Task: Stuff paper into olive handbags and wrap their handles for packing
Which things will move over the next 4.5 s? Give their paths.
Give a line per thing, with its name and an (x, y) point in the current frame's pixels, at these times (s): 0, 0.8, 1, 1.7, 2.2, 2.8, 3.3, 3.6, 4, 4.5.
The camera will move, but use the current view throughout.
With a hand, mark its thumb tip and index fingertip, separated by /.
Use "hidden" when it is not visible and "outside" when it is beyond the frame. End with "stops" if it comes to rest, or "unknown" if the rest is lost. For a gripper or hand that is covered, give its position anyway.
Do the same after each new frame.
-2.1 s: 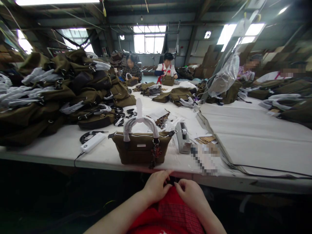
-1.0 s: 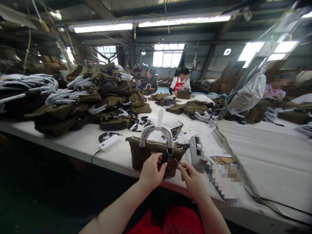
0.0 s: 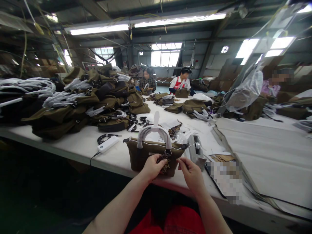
left hand: (168, 160)/(167, 160) (164, 159)/(164, 158) (164, 159)/(165, 158) (164, 162)/(166, 159) (164, 152)/(164, 153) (160, 156)/(161, 160) (165, 168)/(164, 165) (162, 161)/(164, 159) (161, 157)/(164, 161) (164, 156)/(165, 163)
right hand: (178, 161)/(176, 163) (176, 164)/(174, 168) (174, 164)/(173, 167) (167, 161)/(165, 166) (167, 162)/(166, 166) (168, 163)/(164, 164) (171, 161)/(169, 159) (170, 163)/(168, 165) (168, 162)/(166, 164) (168, 162)/(165, 161)

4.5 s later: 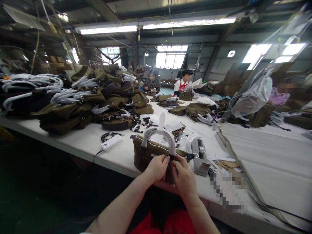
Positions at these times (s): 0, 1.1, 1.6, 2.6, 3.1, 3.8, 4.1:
olive handbag with white-wrapped handles: (158, 157) (158, 156) (159, 157) (158, 158) (162, 159) (164, 161) (164, 161)
dark tasselled bag charm: (170, 171) (169, 169) (172, 171) (171, 170) (171, 176) (173, 179) (173, 179)
left hand: (169, 158)/(170, 166) (166, 159)/(168, 163) (171, 159)/(173, 160) (168, 153)/(168, 156) (176, 161)/(176, 162) (183, 168)/(180, 167) (181, 168)/(180, 168)
right hand: (174, 165)/(170, 163) (175, 160)/(174, 156) (176, 157)/(173, 158) (176, 158)/(176, 161) (187, 161)/(184, 163) (182, 169)/(177, 169) (181, 169)/(176, 172)

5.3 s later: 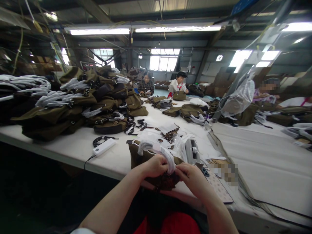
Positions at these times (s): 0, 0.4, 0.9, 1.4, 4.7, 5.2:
white tissue paper sheet: hidden hidden hidden hidden (183, 210) (165, 189)
left hand: (170, 170)/(172, 174) (169, 169)/(172, 174) (171, 166)/(173, 171) (160, 173)/(161, 170) (166, 168)/(165, 172) (170, 175)/(167, 181)
right hand: (175, 170)/(171, 174) (176, 167)/(174, 170) (176, 163)/(173, 166) (178, 178)/(179, 178) (190, 194)/(187, 192) (174, 173)/(169, 170)

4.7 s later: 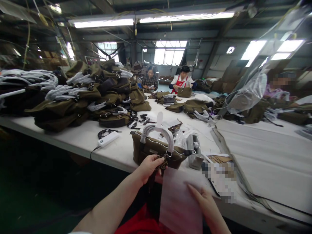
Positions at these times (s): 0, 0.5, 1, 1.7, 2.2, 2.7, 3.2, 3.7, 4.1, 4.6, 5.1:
dark tasselled bag charm: (162, 166) (167, 168) (167, 166) (167, 173) (167, 171) (161, 168) (163, 176) (163, 179) (162, 181) (160, 179) (158, 177)
white tissue paper sheet: (180, 198) (164, 178) (162, 172) (165, 183) (161, 184) (158, 180) (159, 187) (161, 192) (159, 194) (156, 192) (156, 182)
left hand: (166, 158)/(165, 163) (169, 165)/(166, 171) (163, 160)/(161, 159) (170, 167)/(170, 159) (168, 171)/(169, 162) (167, 167)/(168, 160) (169, 165)/(169, 161) (164, 164)/(166, 166) (164, 161)/(166, 153) (165, 166)/(166, 149) (161, 161)/(161, 150)
right hand: (188, 185)/(185, 182) (173, 164)/(168, 162) (173, 163)/(170, 160) (170, 168)/(172, 171) (169, 165)/(164, 162) (173, 161)/(171, 163) (168, 160)/(168, 166) (167, 158)/(170, 166) (167, 157)/(169, 165) stops

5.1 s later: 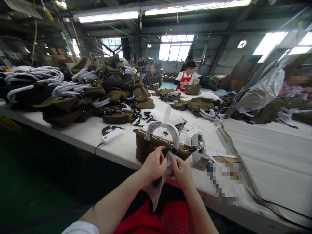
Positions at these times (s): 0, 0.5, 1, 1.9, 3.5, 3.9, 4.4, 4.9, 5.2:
dark tasselled bag charm: (161, 177) hidden hidden hidden (169, 160) (171, 157) (172, 159) (172, 152) (169, 161)
white tissue paper sheet: (159, 181) (160, 174) (160, 172) (159, 172) (164, 180) (167, 172) (167, 175) (165, 174) (165, 173)
left hand: (165, 160)/(166, 149) (172, 162)/(170, 162) (171, 159)/(170, 162) (172, 163)/(170, 164) (169, 148)/(175, 157) (171, 148)/(171, 153) (175, 149)/(172, 152) (176, 152)/(175, 150) (174, 150)/(172, 152)
right hand: (172, 158)/(171, 167) (174, 157)/(171, 168) (178, 158)/(176, 156) (172, 151)/(173, 156) (179, 161)/(177, 156) (186, 153)/(183, 159) (179, 147)/(180, 153) (177, 144)/(176, 150) (177, 144)/(179, 150)

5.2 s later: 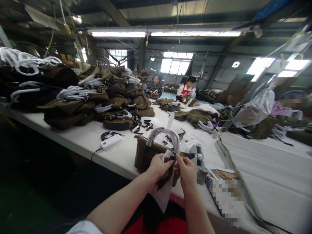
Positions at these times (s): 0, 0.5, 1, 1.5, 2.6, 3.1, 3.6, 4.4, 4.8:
dark tasselled bag charm: (168, 172) (168, 174) (165, 172) (164, 179) (156, 194) (158, 195) (160, 193) (165, 190) hidden
white tissue paper sheet: (164, 184) (165, 185) (162, 181) (161, 184) (156, 196) (157, 197) (160, 185) (167, 186) (166, 186)
left hand: (174, 161)/(171, 162) (175, 160)/(172, 161) (172, 157)/(170, 160) (174, 165)/(172, 163) (172, 170)/(171, 164) (179, 177)/(173, 171) (177, 171)/(173, 172) (176, 169)/(174, 171) (177, 168)/(174, 169)
right hand: (177, 155)/(178, 161) (175, 157)/(174, 157) (175, 159)/(174, 161) (175, 156)/(170, 164) (171, 158)/(172, 172) (174, 161)/(174, 174) (176, 161)/(173, 174) (169, 190)/(164, 180) (174, 180)/(171, 181)

